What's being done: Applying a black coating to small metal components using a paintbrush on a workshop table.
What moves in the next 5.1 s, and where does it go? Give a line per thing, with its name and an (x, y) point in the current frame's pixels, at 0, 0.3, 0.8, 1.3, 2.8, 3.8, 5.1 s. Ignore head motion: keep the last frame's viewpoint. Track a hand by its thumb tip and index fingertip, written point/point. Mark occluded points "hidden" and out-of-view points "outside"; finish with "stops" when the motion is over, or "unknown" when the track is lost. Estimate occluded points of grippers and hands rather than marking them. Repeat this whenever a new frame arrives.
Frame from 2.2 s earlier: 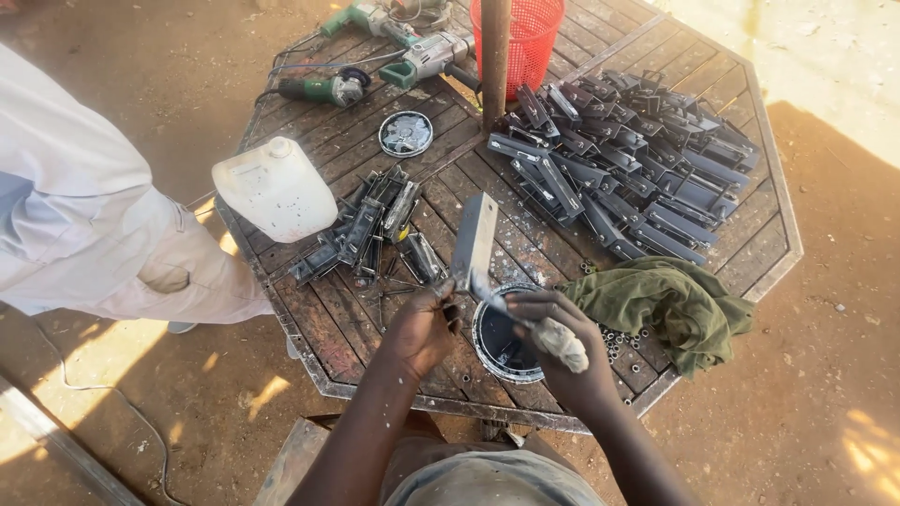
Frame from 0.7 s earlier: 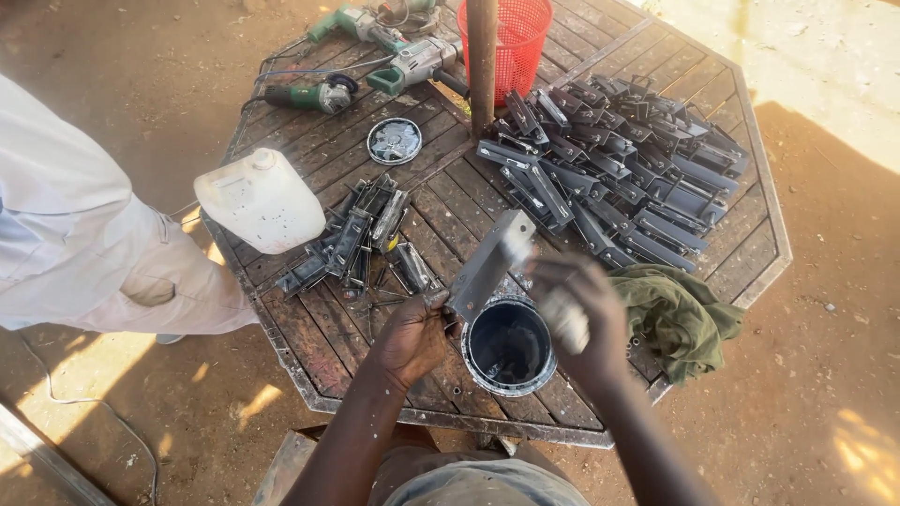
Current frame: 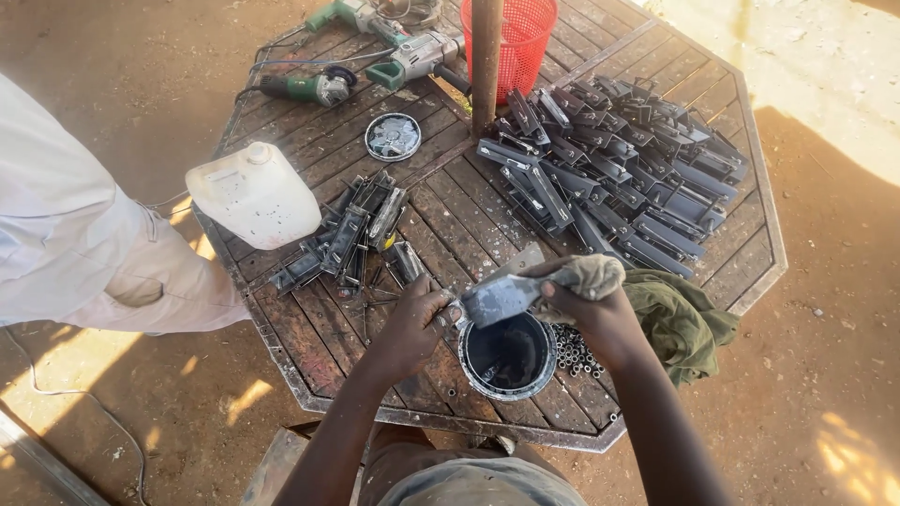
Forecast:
paintbrush with rag-wrapped handle: (541, 288) (616, 232) (557, 312) (481, 306) (489, 345) (572, 314) (546, 335)
metal angle bracket with holes: (503, 278) (481, 281) (472, 271) (518, 283) (401, 261) (481, 317) (458, 312)
left hand: (439, 305)/(436, 300) (426, 302)/(422, 310) (423, 291)/(418, 313) (458, 305)/(455, 307) (385, 296)/(393, 309) (433, 328)/(441, 347) (421, 328)/(427, 343)
right hand: (537, 287)/(526, 274) (608, 245)/(605, 243) (548, 305)/(538, 298) (489, 297)/(483, 293) (484, 340)/(484, 335) (576, 315)/(579, 314) (546, 333)/(551, 341)

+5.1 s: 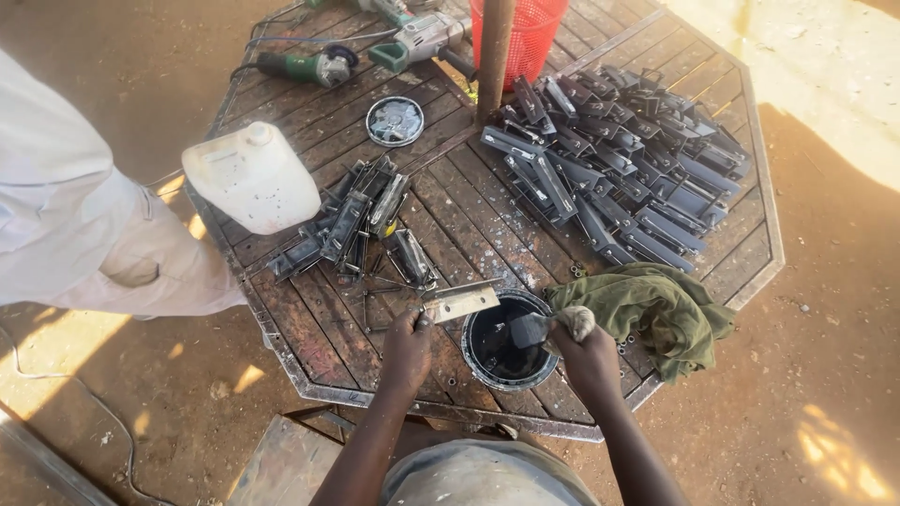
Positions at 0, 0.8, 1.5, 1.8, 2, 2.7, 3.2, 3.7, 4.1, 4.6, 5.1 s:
paintbrush with rag-wrapped handle: (551, 326) (571, 312) (580, 324) (540, 347) (521, 362) (498, 351) (508, 316) (491, 334) (538, 304) (583, 289) (519, 325)
metal angle bracket with holes: (461, 302) (483, 322) (476, 334) (482, 335) (475, 336) (468, 337) (477, 305) (486, 295) (473, 300) (473, 295) (465, 288)
left hand: (423, 317)/(430, 332) (439, 332)/(445, 351) (433, 339)/(443, 357) (436, 339)/(445, 359) (441, 343)/(437, 365) (444, 344)/(455, 350) (437, 331)/(446, 330) (446, 317)/(455, 319) (428, 328)/(423, 316) (427, 324)/(416, 310) (420, 321)/(426, 318)
right hand: (552, 325)/(556, 332) (587, 309)/(589, 309) (586, 336)/(582, 339) (534, 368)/(526, 348) (510, 377)/(501, 349) (496, 354)/(478, 336) (515, 326)/(513, 306) (485, 346)/(485, 328) (534, 312)/(536, 295) (581, 301)/(581, 286) (516, 339)/(520, 319)

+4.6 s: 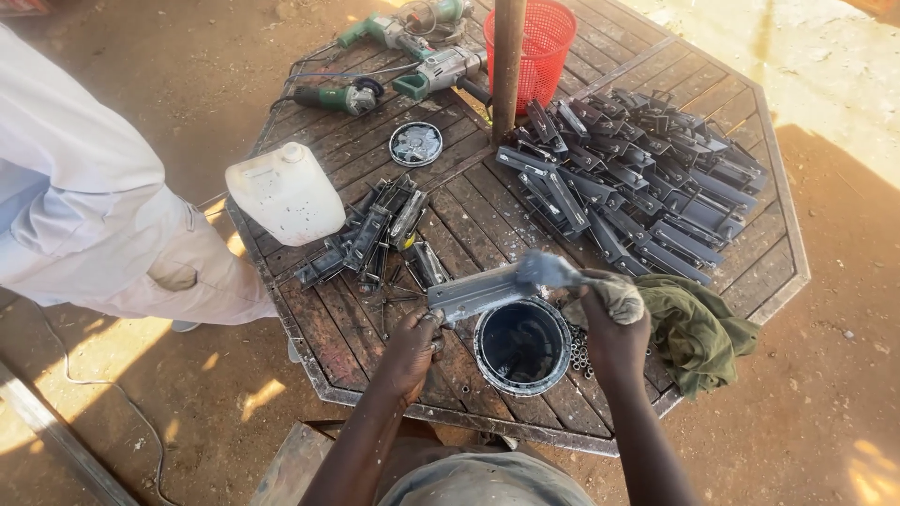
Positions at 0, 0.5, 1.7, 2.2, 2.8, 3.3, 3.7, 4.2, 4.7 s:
paintbrush with rag-wrapped handle: (579, 281) (516, 312) (588, 289) (594, 290) (604, 258) (552, 263) (601, 279) (598, 290) (555, 308)
metal angle bracket with holes: (478, 292) (471, 286) (475, 293) (478, 284) (476, 273) (495, 294) (484, 297) (501, 336) (494, 359)
left hand: (433, 317)/(424, 307) (428, 317)/(434, 316) (428, 306)/(435, 309) (430, 305)/(429, 293) (431, 287)/(423, 286) (433, 298)/(441, 305) (429, 314)/(436, 289) (439, 350)/(463, 340) (465, 359)/(460, 366)
right hand: (577, 292)/(578, 279) (514, 326)/(517, 307) (598, 289)/(598, 285) (594, 293)/(590, 294) (606, 272)/(606, 265) (570, 262)/(572, 252) (606, 277)/(603, 276) (608, 287)/(604, 290) (564, 290)/(567, 294)

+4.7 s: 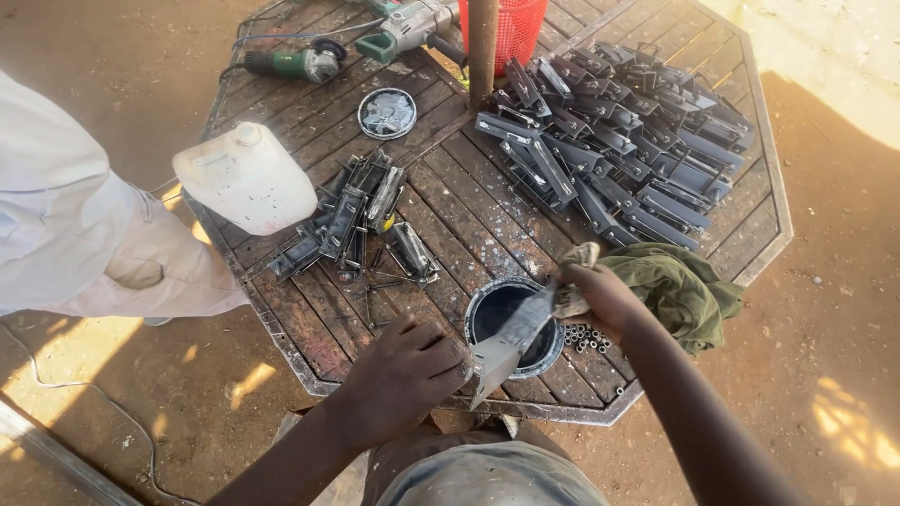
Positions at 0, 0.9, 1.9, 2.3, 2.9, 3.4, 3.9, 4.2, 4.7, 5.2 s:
paintbrush with rag-wrapped handle: (548, 297) (573, 298) (569, 289) (528, 283) (618, 240) (588, 262) (582, 254) (573, 288) (556, 311) (553, 310)
metal angle bracket with holes: (491, 367) (464, 292) (455, 294) (451, 290) (455, 274) (452, 268) (454, 265) (423, 261) (407, 284) (361, 288)
left hand: (460, 368)/(454, 376) (405, 317)/(419, 326) (416, 324)/(419, 333) (409, 332)/(414, 325) (405, 323)/(412, 312) (403, 331)/(396, 319) (402, 317)/(400, 307) (388, 302)/(382, 314) (373, 322)/(374, 325) (335, 333)/(334, 337)
right hand: (558, 278)/(560, 281) (595, 295)/(605, 285) (587, 301)/(585, 289) (533, 290)/(527, 277) (639, 246)/(628, 246) (605, 252)/(596, 258) (605, 249)/(596, 254) (602, 292)/(588, 295) (572, 327)/(579, 320) (621, 317)/(631, 317)

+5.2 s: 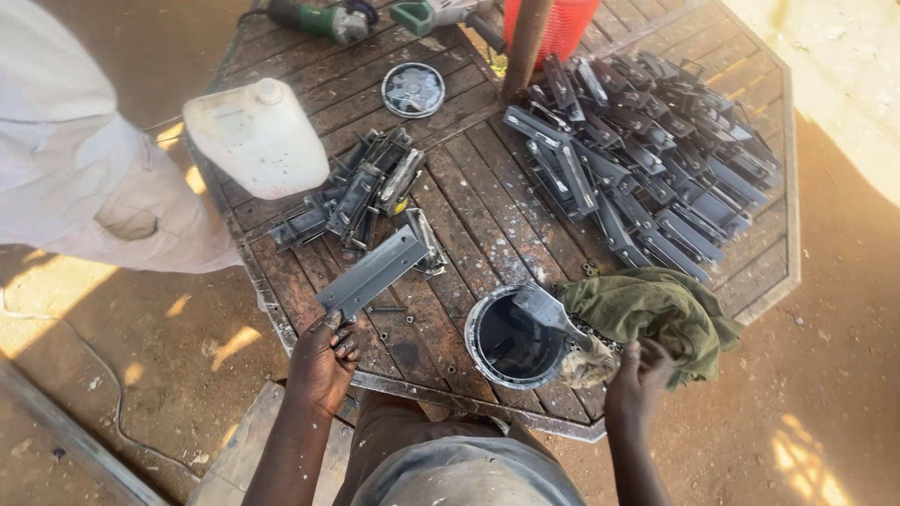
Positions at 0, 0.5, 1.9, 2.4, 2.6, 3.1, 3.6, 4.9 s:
metal angle bracket with holes: (373, 274) (294, 285) (450, 183) (477, 175) (475, 168) (474, 157) (493, 153) (538, 198)
metal plate with two long bolts: (380, 311) (364, 284) (547, 205) (600, 195) (603, 187) (590, 163) (620, 165) (557, 193)
left hand: (339, 317)/(339, 321) (259, 324)/(272, 328) (442, 249)/(432, 257) (467, 242)/(461, 245) (467, 231)/(465, 239) (471, 229)/(460, 239) (482, 222)/(464, 247) (499, 252)/(486, 267)
right hand: (635, 344)/(642, 345) (378, 296)/(389, 291) (520, 239)/(517, 229) (554, 227)/(548, 217) (557, 221)/(545, 206) (552, 204)/(538, 190) (588, 183)/(556, 203) (593, 208)/(603, 174)

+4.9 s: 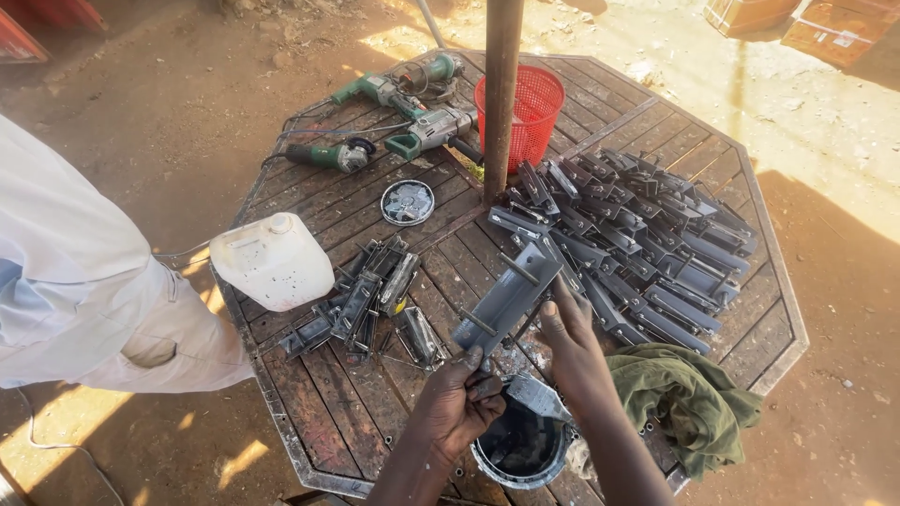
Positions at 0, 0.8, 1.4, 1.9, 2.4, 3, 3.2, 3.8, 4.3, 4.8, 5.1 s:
paintbrush with rag-wrapped handle: (560, 412) (560, 412) (560, 412) (560, 412) (562, 412) (563, 412) (567, 402) (604, 308) (528, 361) (546, 356) (552, 399)
metal angle bracket with holes: (506, 298) (457, 352) (444, 290) (429, 302) (431, 283) (422, 288) (426, 288) (434, 301) (421, 295) (433, 291) (441, 300)
metal plate with two long bolts: (502, 301) (458, 362) (452, 305) (427, 321) (425, 294) (422, 294) (426, 292) (432, 302) (416, 306) (427, 302) (446, 308)
left hand: (481, 349)/(471, 364) (441, 360)/(439, 376) (460, 323)/(453, 336) (444, 315)/(437, 345) (450, 322)/(389, 285) (400, 337)/(380, 292) (409, 334)/(382, 305) (428, 349)/(395, 284) (414, 352)/(384, 283) (427, 345)/(389, 288) (419, 350)/(411, 283)
right hand: (549, 305)/(559, 272) (484, 357)/(490, 352) (459, 307)/(462, 312) (440, 330)/(446, 336) (481, 359)/(481, 357) (563, 448)/(582, 426) (575, 423)/(582, 427) (645, 313)/(616, 305) (545, 356)/(533, 363) (569, 352)/(560, 358) (541, 401)/(551, 394)

